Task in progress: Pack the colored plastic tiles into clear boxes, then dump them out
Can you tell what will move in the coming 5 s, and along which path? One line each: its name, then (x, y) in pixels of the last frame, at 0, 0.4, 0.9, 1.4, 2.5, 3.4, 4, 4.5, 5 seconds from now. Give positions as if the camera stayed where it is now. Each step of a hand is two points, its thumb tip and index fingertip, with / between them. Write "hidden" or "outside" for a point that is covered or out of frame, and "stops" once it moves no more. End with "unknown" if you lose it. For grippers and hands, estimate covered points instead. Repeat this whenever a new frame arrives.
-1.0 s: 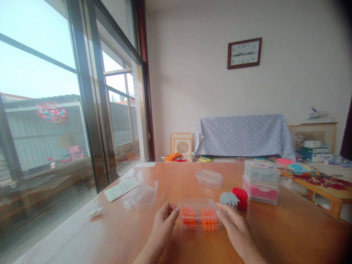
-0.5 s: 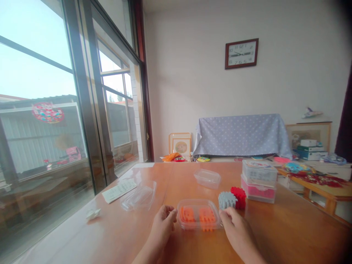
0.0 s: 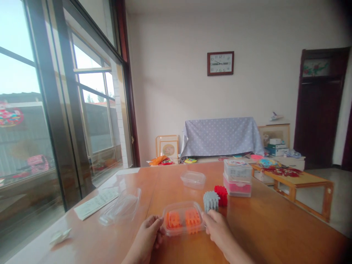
clear box of orange tiles: (184, 219) (183, 219) (184, 225) (234, 230) (251, 199) (252, 203) stops
left hand: (164, 216)/(163, 228) (165, 216)/(162, 227) (164, 221)/(161, 233) (214, 225)/(210, 235) (245, 204)/(237, 202) (245, 207)/(230, 200) (255, 228)/(244, 225) (221, 241)/(216, 241) (178, 222)/(176, 223)
right hand: (202, 212)/(207, 224) (202, 213)/(207, 224) (204, 216)/(211, 229) (266, 227)/(272, 245) (274, 197)/(275, 208) (282, 199)/(280, 201) (271, 208)/(270, 212) (224, 236)/(226, 242) (187, 227)/(189, 236)

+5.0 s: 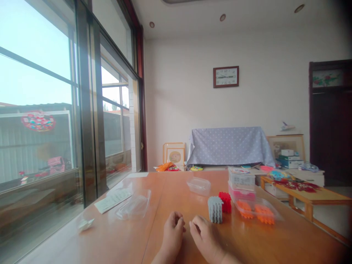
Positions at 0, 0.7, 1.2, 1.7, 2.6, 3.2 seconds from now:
clear plastic box: (199, 186) (199, 186) (201, 186) (197, 192) (191, 196) (191, 196)
clear plastic lid: (199, 183) (199, 183) (201, 181) (196, 188) (163, 190) (164, 202)
left hand: (185, 219)/(183, 220) (185, 197)/(187, 195) (196, 188)/(199, 185) (192, 195)/(193, 196) (168, 200)/(170, 199) (178, 205)/(181, 196)

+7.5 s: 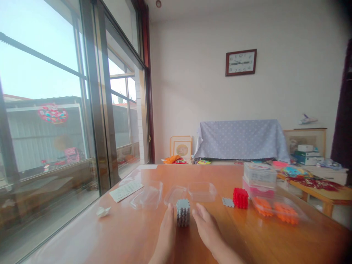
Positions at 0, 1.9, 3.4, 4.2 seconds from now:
gray toothed tile: (228, 202) (218, 219) (194, 200) (183, 203)
left hand: (172, 205)/(177, 204) (175, 210)/(175, 211) (179, 212)/(174, 203) (179, 215)/(173, 204)
right hand: (195, 210)/(197, 204) (223, 216)/(220, 208) (199, 207)/(191, 194) unknown

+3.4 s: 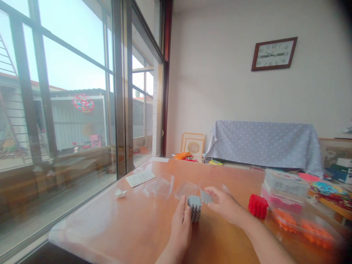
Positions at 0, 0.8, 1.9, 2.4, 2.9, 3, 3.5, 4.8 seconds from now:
clear plastic box: (220, 196) hidden (225, 215) (220, 215) stops
gray toothed tile: (206, 197) (195, 198) (195, 198) (195, 198) (195, 198) (195, 198) (196, 197) (232, 214)
left hand: (191, 206)/(185, 197) (190, 209)/(184, 197) (188, 207)/(183, 198) (192, 210)/(194, 199) (192, 205)/(188, 199) (192, 203)/(187, 198) (197, 204)/(199, 190) (239, 224)/(236, 212)

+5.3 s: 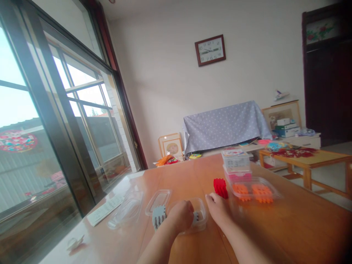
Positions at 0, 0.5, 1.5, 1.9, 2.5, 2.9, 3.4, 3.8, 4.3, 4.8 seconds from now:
gray toothed tile: (158, 211) (158, 211) (159, 211) (185, 207) (197, 216) (197, 217) (197, 217) (197, 217) hidden hidden
gray toothed tile: hidden hidden hidden hidden (158, 213) (158, 213) (159, 213) (160, 211) (197, 212) (197, 216)

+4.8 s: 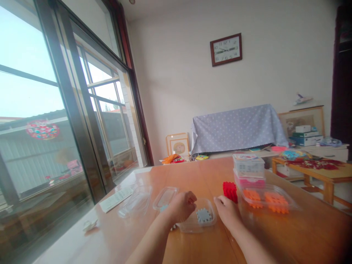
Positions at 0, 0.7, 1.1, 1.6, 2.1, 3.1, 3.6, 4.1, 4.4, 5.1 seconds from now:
gray toothed tile: (164, 208) (166, 211) (176, 204) (204, 214) (205, 213) (205, 215) (205, 215) hidden hidden hidden
gray toothed tile: hidden hidden hidden (167, 211) (167, 211) (168, 211) (170, 206) (205, 210) stops
left hand: (193, 207)/(196, 203) (165, 222)/(168, 207) (176, 212)/(178, 200) (200, 216)/(200, 205) (198, 218)/(199, 210) (166, 218)/(169, 203) (169, 215)/(171, 201) (205, 219)/(204, 205) (197, 211)/(200, 204) (172, 206)/(174, 198)

